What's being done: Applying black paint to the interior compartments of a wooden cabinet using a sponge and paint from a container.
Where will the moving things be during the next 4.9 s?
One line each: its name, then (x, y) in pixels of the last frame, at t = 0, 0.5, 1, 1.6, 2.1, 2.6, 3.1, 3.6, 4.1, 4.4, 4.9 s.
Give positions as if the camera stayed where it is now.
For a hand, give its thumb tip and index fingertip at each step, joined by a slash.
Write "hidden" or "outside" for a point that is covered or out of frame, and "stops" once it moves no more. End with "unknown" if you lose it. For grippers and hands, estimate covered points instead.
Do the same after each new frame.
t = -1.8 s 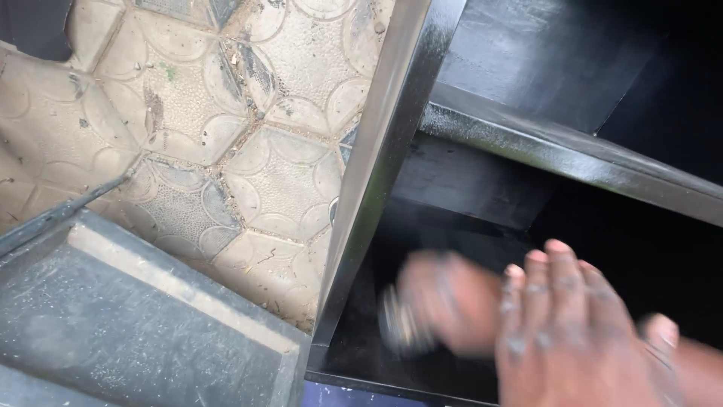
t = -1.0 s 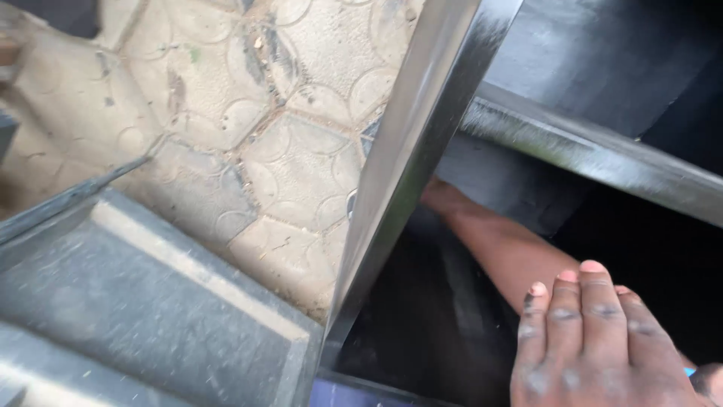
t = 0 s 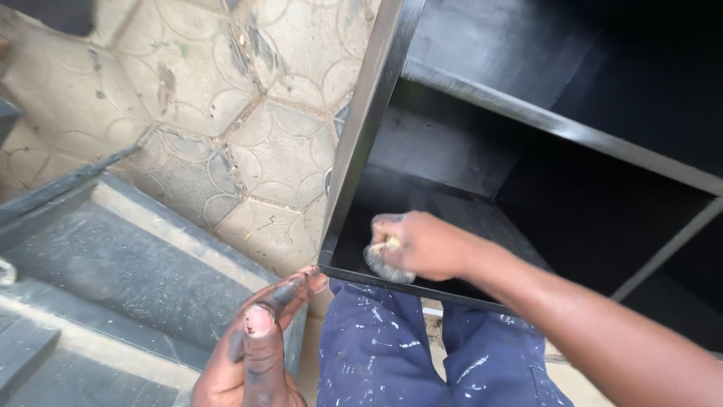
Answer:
paint-soaked sponge pad: (386, 260) (406, 300) (552, 328) (599, 336) (551, 318) (313, 265) (376, 282) (487, 307) (669, 348) (678, 239) (627, 146)
left hand: (255, 316)/(300, 288) (176, 393)/(246, 345) (151, 402)/(233, 352) outside outside outside outside outside outside outside/(708, 377) (696, 268)/(672, 234)
right hand: (388, 252)/(390, 254) (411, 314)/(418, 328) (546, 324)/(554, 327) (592, 335)/(603, 341) (553, 330)/(568, 322) (322, 276)/(313, 258) (379, 278)/(383, 280) (481, 312)/(492, 313) (679, 353)/(693, 353) (694, 238)/(685, 231) (635, 150)/(631, 147)

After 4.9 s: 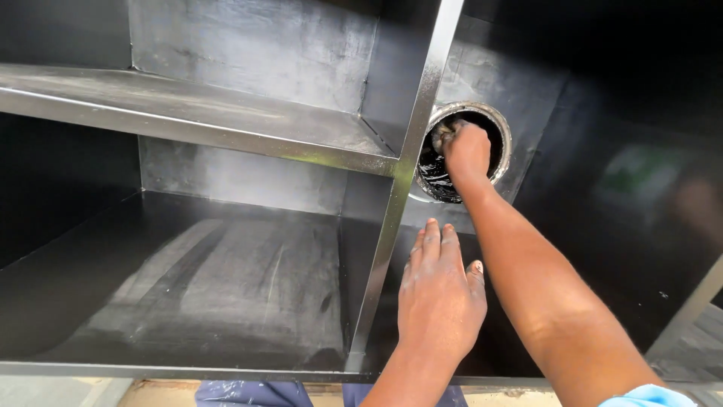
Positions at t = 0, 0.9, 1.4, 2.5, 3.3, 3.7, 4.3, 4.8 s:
paint-soaked sponge pad: (445, 136) (444, 174) (455, 173) (444, 278) (292, 271) (303, 289) (320, 316) (335, 340)
left hand: (473, 269)/(446, 229) (466, 278)/(441, 246) (473, 283)/(448, 250) (234, 356)/(260, 355) (59, 210)/(99, 194) (89, 191)/(114, 181) (109, 184)/(128, 178) (97, 186)/(131, 186)
right hand: (451, 139)/(451, 136) (445, 168)/(440, 165) (449, 162)/(453, 163) (434, 266)/(422, 253) (294, 257)/(297, 269) (333, 222)/(338, 218) (330, 229)/(341, 230) (336, 316)/(344, 324)

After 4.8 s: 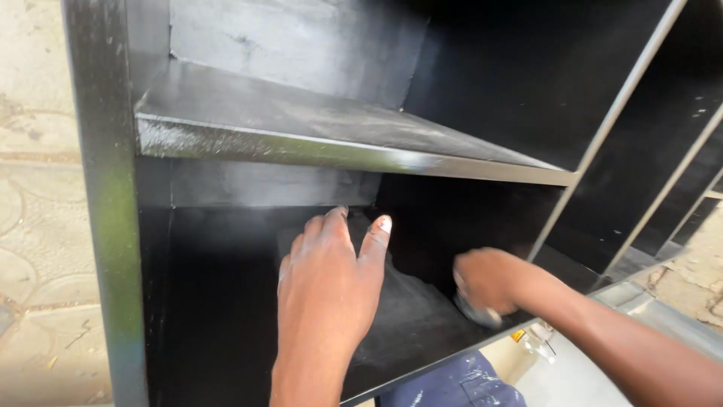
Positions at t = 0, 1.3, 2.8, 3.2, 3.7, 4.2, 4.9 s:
paint-soaked sponge pad: (477, 308) (397, 235) (510, 352) (553, 320) (448, 344) (434, 357) (509, 159)
left hand: (378, 221)/(340, 212) (332, 205)/(294, 202) (485, 244)/(437, 217) (558, 267)/(528, 247) (549, 298)/(523, 264) outside/(478, 369) (623, 274)/(591, 239)
right hand: (476, 289)/(473, 294) (394, 239)/(400, 238) (506, 340)/(512, 340) (555, 312)/(544, 302) (464, 340)/(462, 345) (440, 362)/(443, 345) (512, 162)/(509, 151)

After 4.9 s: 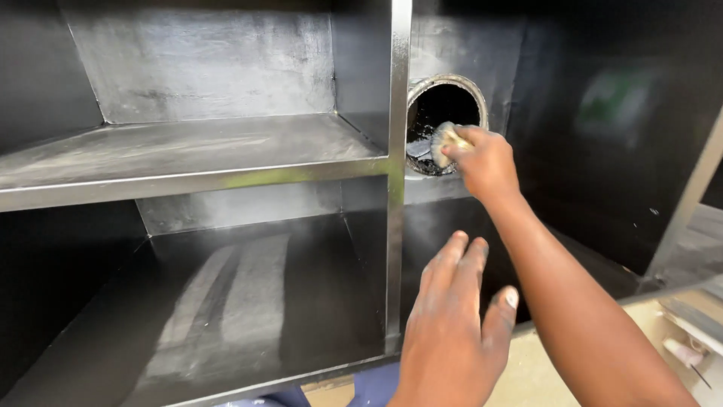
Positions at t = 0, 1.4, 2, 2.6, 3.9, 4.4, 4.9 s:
paint-soaked sponge pad: (447, 144) (447, 142) (404, 309) (260, 276) (270, 378) (226, 282) hidden
left hand: (504, 297)/(477, 244) (479, 268)/(483, 246) (84, 328)/(125, 297) outside/(40, 299) (28, 268)/(70, 254) (30, 259)/(69, 247) (29, 260)/(70, 248)
right hand: (445, 146)/(451, 132) (436, 136)/(428, 135) (406, 290)/(379, 253) (253, 277)/(251, 272) (270, 356)/(271, 359) (211, 289)/(228, 290) (238, 265)/(249, 261)

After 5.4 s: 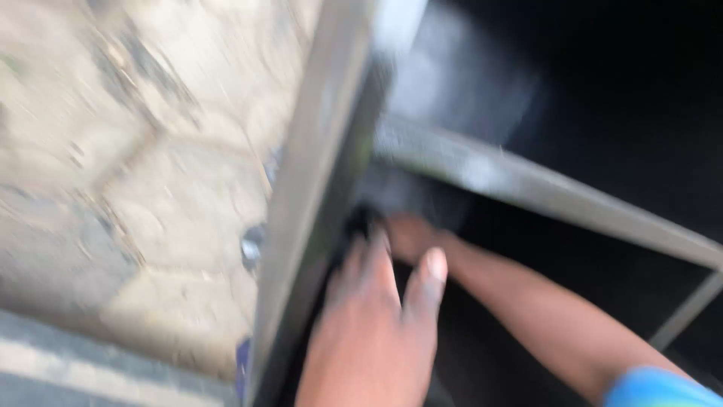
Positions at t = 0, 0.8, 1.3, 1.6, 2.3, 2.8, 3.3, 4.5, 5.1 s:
paint-soaked sponge pad: hidden outside (344, 375) outside outside outside (688, 388) outside outside
left hand: (427, 238)/(372, 210) (437, 391)/(438, 310) unknown
right hand: (370, 222)/(382, 231) outside (370, 364)/(372, 357) outside outside outside/(598, 396) (712, 400)/(692, 366) outside outside

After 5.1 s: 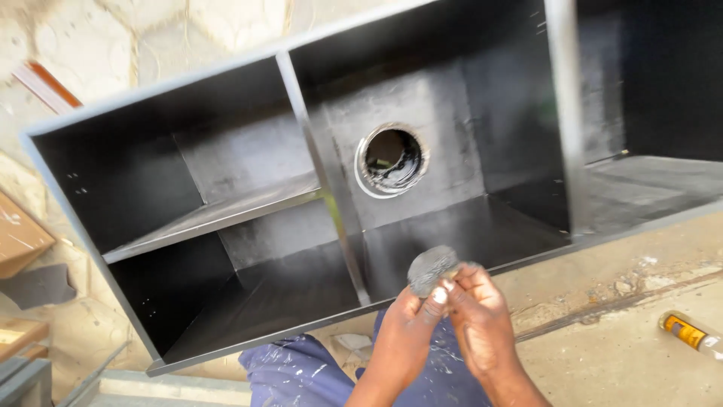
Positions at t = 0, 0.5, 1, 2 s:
paint-soaked sponge pad: (434, 271) outside outside outside
left hand: (446, 290)/(455, 270) outside outside outside
right hand: (447, 285)/(456, 272) outside outside outside

